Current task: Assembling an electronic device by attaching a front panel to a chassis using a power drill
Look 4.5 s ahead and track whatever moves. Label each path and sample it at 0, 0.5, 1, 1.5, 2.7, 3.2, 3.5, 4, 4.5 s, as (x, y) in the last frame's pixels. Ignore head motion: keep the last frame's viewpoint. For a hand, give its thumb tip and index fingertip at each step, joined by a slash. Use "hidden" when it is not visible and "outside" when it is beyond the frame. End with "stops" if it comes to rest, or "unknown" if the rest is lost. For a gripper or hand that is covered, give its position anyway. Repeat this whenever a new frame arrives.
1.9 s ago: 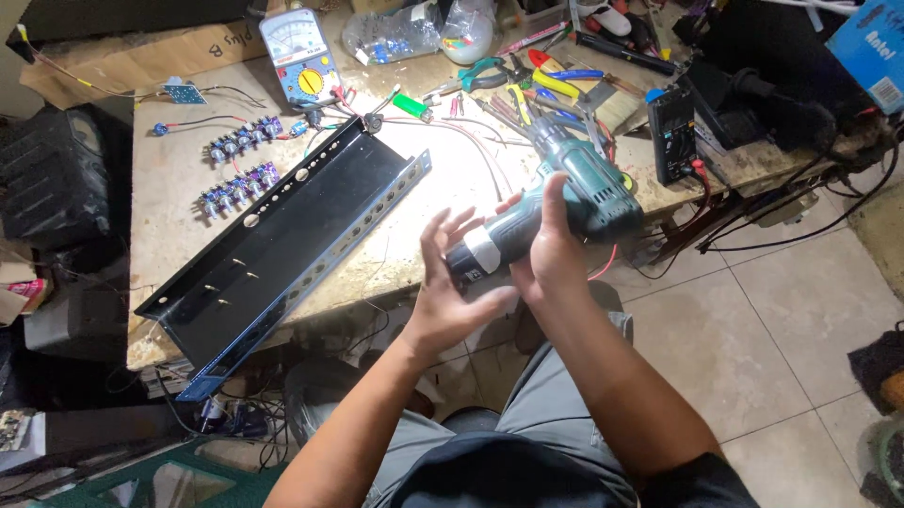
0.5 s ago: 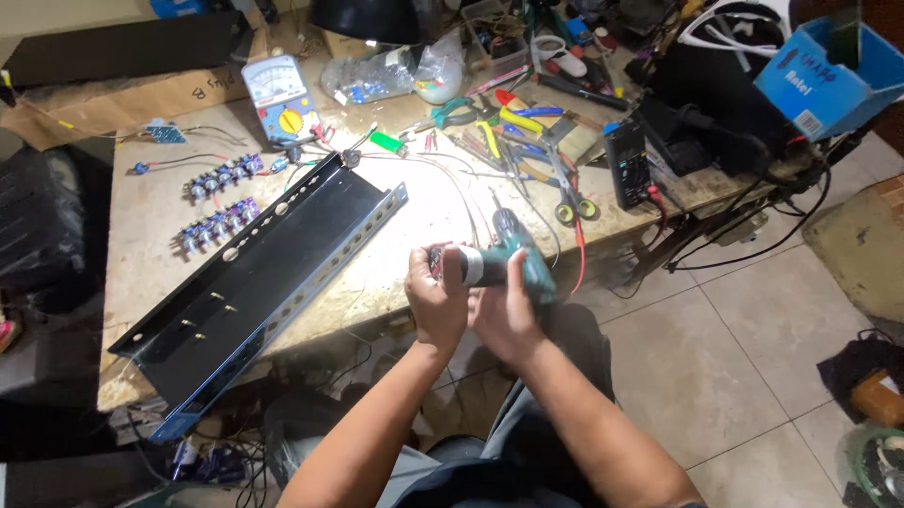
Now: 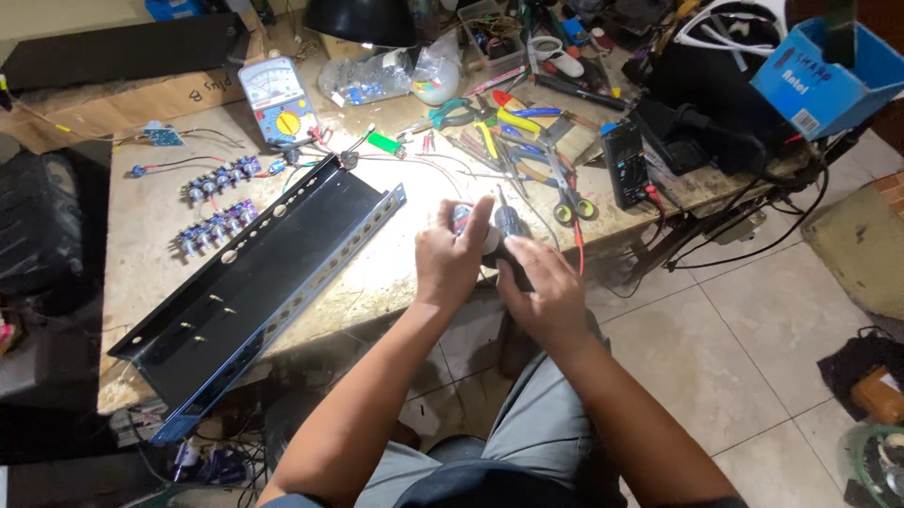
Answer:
teal cordless drill: (508, 233) (511, 230) (492, 219) (480, 209) (496, 239) (496, 242) (479, 264) (504, 238) (502, 232)
black drill battery pack: (463, 220) (466, 215) (451, 197) (442, 197) (409, 270) (410, 290) (414, 275) (411, 278) (404, 285)
strip of white tape: (492, 240) (494, 236) (480, 218) hidden (403, 267) (421, 250) (433, 238) (437, 270) (447, 270)
left hand: (493, 201)/(477, 214) (495, 189)/(481, 213) (469, 170)/(463, 194) (456, 163)/(458, 187) (388, 254)/(411, 254) (438, 313)/(415, 270) (444, 293)/(420, 258) (430, 301)/(424, 257) (411, 303)/(410, 263)
right hand: (497, 263)/(503, 242) (490, 263)/(494, 247) (494, 234)/(509, 233) (472, 231)/(478, 226) (428, 277)/(435, 271) (440, 243)/(447, 245) (452, 237)/(448, 230) (467, 297)/(449, 259) (484, 290)/(465, 247)

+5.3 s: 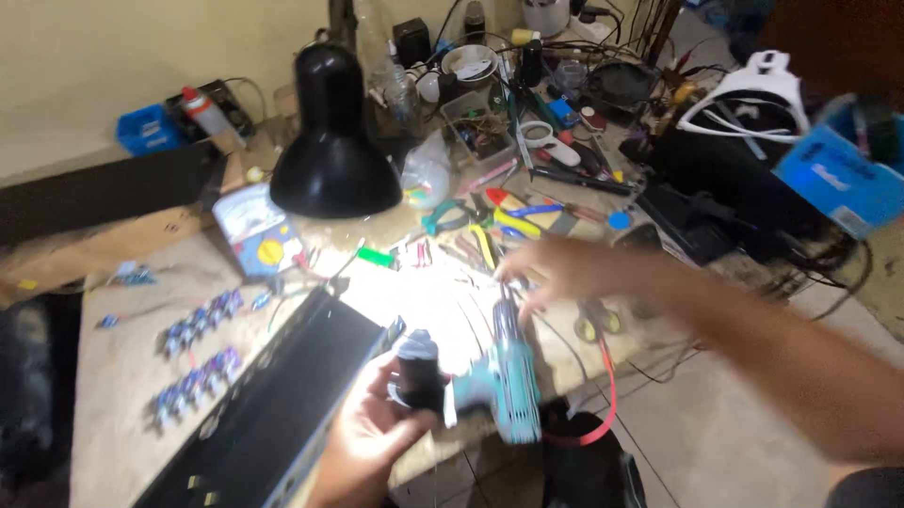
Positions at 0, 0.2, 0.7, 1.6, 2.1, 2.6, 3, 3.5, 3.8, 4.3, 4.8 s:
black drill battery pack: (418, 373) (488, 262) (536, 129) (523, 22) (523, 33) (534, 16) outside (551, 34) (544, 60) hidden hidden
black drill battery pack: hidden hidden (523, 71) (523, 71) (523, 71) (527, 71) (530, 71) (489, 71) (626, 212) (399, 500) (370, 466)
black charger cable with plug: hidden hidden (541, 32) outside outside outside outside (559, 9) hidden hidden hidden
left hand: (436, 416)/(419, 359) (501, 282)/(501, 246) (559, 122)/(550, 131) (551, 5)/(519, 25) (541, 28)/(513, 32) (543, 45)/(521, 41) (541, 51)/(524, 12) outside/(477, 10) (588, 129)/(592, 133) (381, 416)/(386, 409) (348, 425)/(347, 418)
right hand: (524, 317)/(498, 285) (564, 98)/(563, 79) (545, 51)/(539, 40) outside outside (542, 1)/outside outside (548, 40)/(553, 35) (545, 67)/(542, 42) (515, 318)/(510, 313) (498, 398)/(534, 376)

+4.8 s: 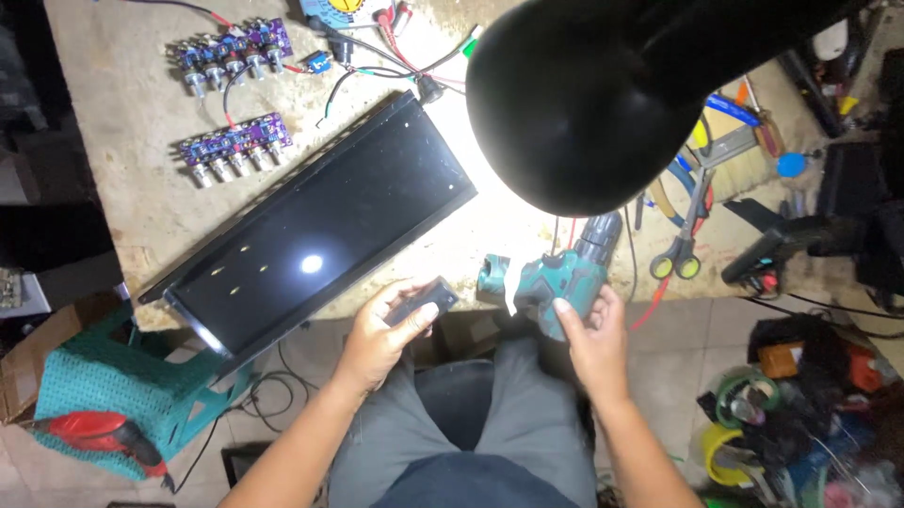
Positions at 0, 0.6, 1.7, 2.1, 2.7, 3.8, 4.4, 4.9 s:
teal cordless drill: (568, 279) (583, 274) (620, 435) (610, 427) (599, 453) (512, 378) (490, 333) (481, 336)
black drill battery pack: (424, 302) (438, 315) (490, 474) outside outside (463, 485) (450, 429) (449, 435)
strip of white tape: (511, 285) (524, 268) (555, 424) (544, 418) (530, 451) (476, 497) (888, 472) hidden
left hand: (433, 304)/(424, 279) (422, 288)/(422, 276) (476, 439)/(489, 419) (442, 502)/(487, 443) outside/(488, 442) (481, 482)/(483, 441) (468, 430)/(459, 386) (469, 435)/(458, 384)
right hand: (561, 303)/(598, 290) (571, 285)/(592, 273) (598, 480)/(628, 447) (592, 468)/(618, 437) (571, 488)/(585, 472) outside (881, 483)/(876, 476) outside

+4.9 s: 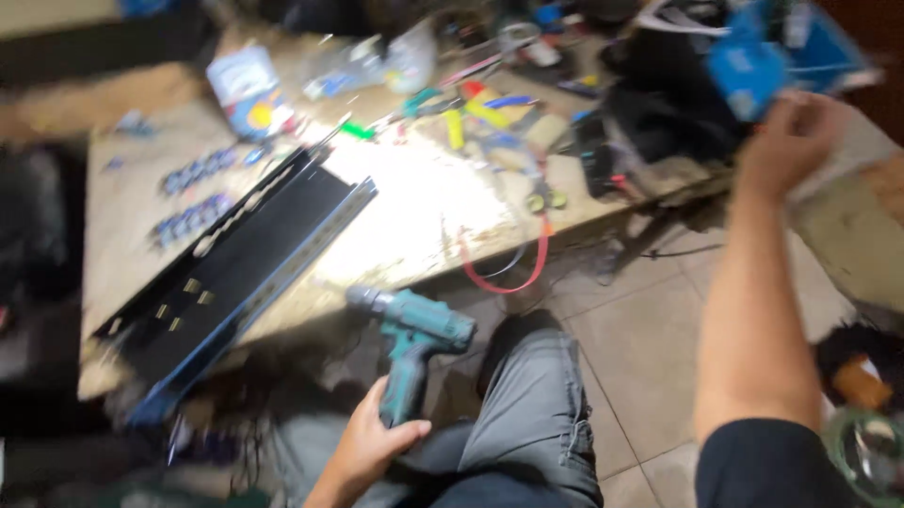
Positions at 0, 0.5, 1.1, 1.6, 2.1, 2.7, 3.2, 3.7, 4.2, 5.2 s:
teal cordless drill: (420, 325) (415, 331) (495, 333) (512, 322) (492, 282) (510, 304) (494, 319) (483, 323) (503, 327) (366, 451)
black drill battery pack: (395, 416) (393, 424) (442, 414) (466, 402) (462, 365) (474, 373) (462, 371) (454, 377) (478, 369) hidden
small screw: hidden hidden hidden hidden hidden hidden (397, 230) (390, 237) (406, 232) (265, 349)
left hand: (427, 424)/(407, 379) (420, 436)/(386, 382) (467, 433)/(437, 402) unknown
right hand: (798, 95)/(794, 102) (713, 168)/(703, 176) (468, 366)/(457, 335) (473, 366)/(461, 320) (456, 324)/(456, 284) (495, 317)/(482, 337) (468, 337)/(457, 316) (456, 340)/(445, 320) (470, 340)/(472, 344) (347, 474)/(358, 446)

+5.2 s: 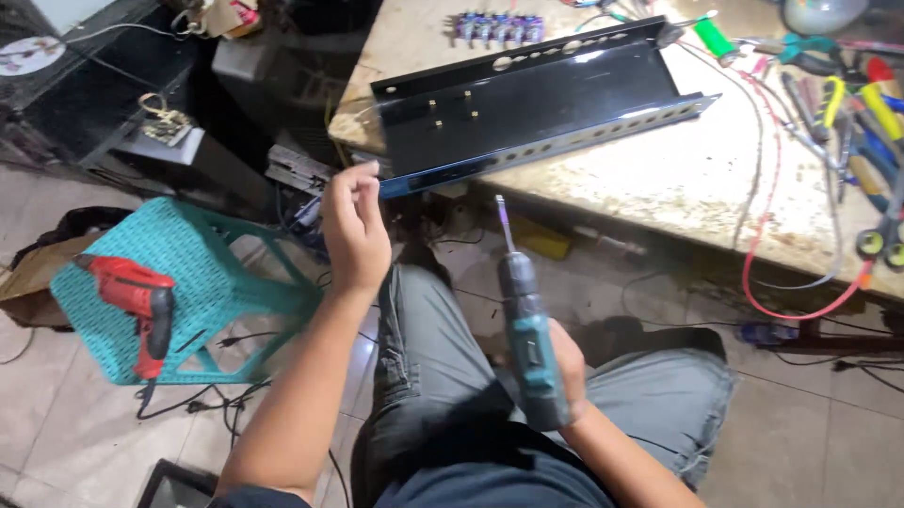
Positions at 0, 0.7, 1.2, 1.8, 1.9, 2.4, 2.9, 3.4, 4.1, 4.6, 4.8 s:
teal cordless drill: (531, 350) (437, 322) (433, 317) (431, 312) (431, 311) (417, 313) (439, 315) (476, 307) (453, 319) (482, 314) (486, 312)
black metal chassis with blue front panel: (534, 110) (526, 109) (520, 107) (520, 107) (522, 107) (519, 105) (519, 102) (516, 98) (523, 99) stops
small screw: (499, 199) (403, 188) (400, 185) hidden hidden hidden hidden hidden hidden hidden hidden
left hand: (369, 179)/(372, 182) (374, 154)/(382, 166) (370, 150)/(384, 165) (365, 152)/(382, 167) (366, 152)/(383, 168) (364, 156)/(382, 168) (370, 158)/(387, 172) (376, 164)/(394, 176) (384, 167)/(400, 180) stops
right hand: (503, 356)/(525, 340) (413, 330)/(441, 319) (410, 322)/(437, 318) (406, 322)/(437, 310) (407, 322)/(437, 305) (436, 310)/(439, 286) (428, 325)/(449, 295) (440, 327)/(436, 314) (428, 331)/(454, 309) (478, 314)/(467, 313) (452, 328)/(444, 307)

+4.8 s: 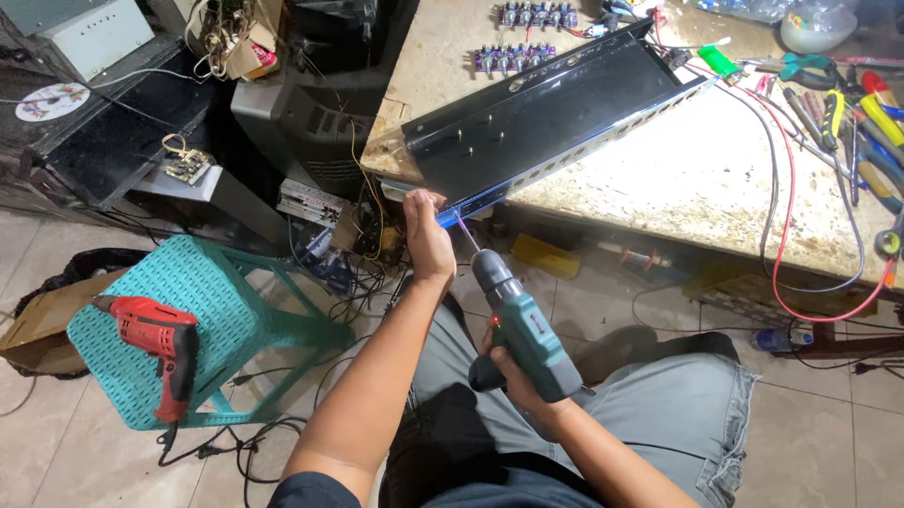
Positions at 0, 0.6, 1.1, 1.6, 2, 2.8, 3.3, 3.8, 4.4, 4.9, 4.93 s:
teal cordless drill: (525, 332) (529, 326) (589, 347) (800, 330) outside outside stops
black metal chassis with blue front panel: (547, 123) (545, 120) (545, 123) (545, 123) (545, 123) (557, 120) (575, 85) (600, 56) (655, 36) stops
small screw: hidden hidden (498, 235) (623, 215) hidden hidden hidden hidden hidden hidden hidden
left hand: (417, 194)/(435, 205) (406, 195)/(420, 205) (473, 264)/(472, 255) (617, 207)/(620, 208) (697, 171)/(697, 167) (449, 220)/(441, 209) (460, 127)/(462, 146) (531, 41)/(506, 17) (562, 50)/(540, 49) (542, 69)/(530, 42) (540, 72)/(527, 45)
right hand: (490, 351)/(479, 330) (488, 354)/(484, 342) (548, 381)/(540, 370) (684, 378)/(675, 362) (891, 255)/(885, 180) (721, 114)/(725, 65) (720, 48)/(731, 23) (729, 37)/(735, 28) (735, 9)/outside (637, 76)/(648, 5) (636, 77)/(646, 6)

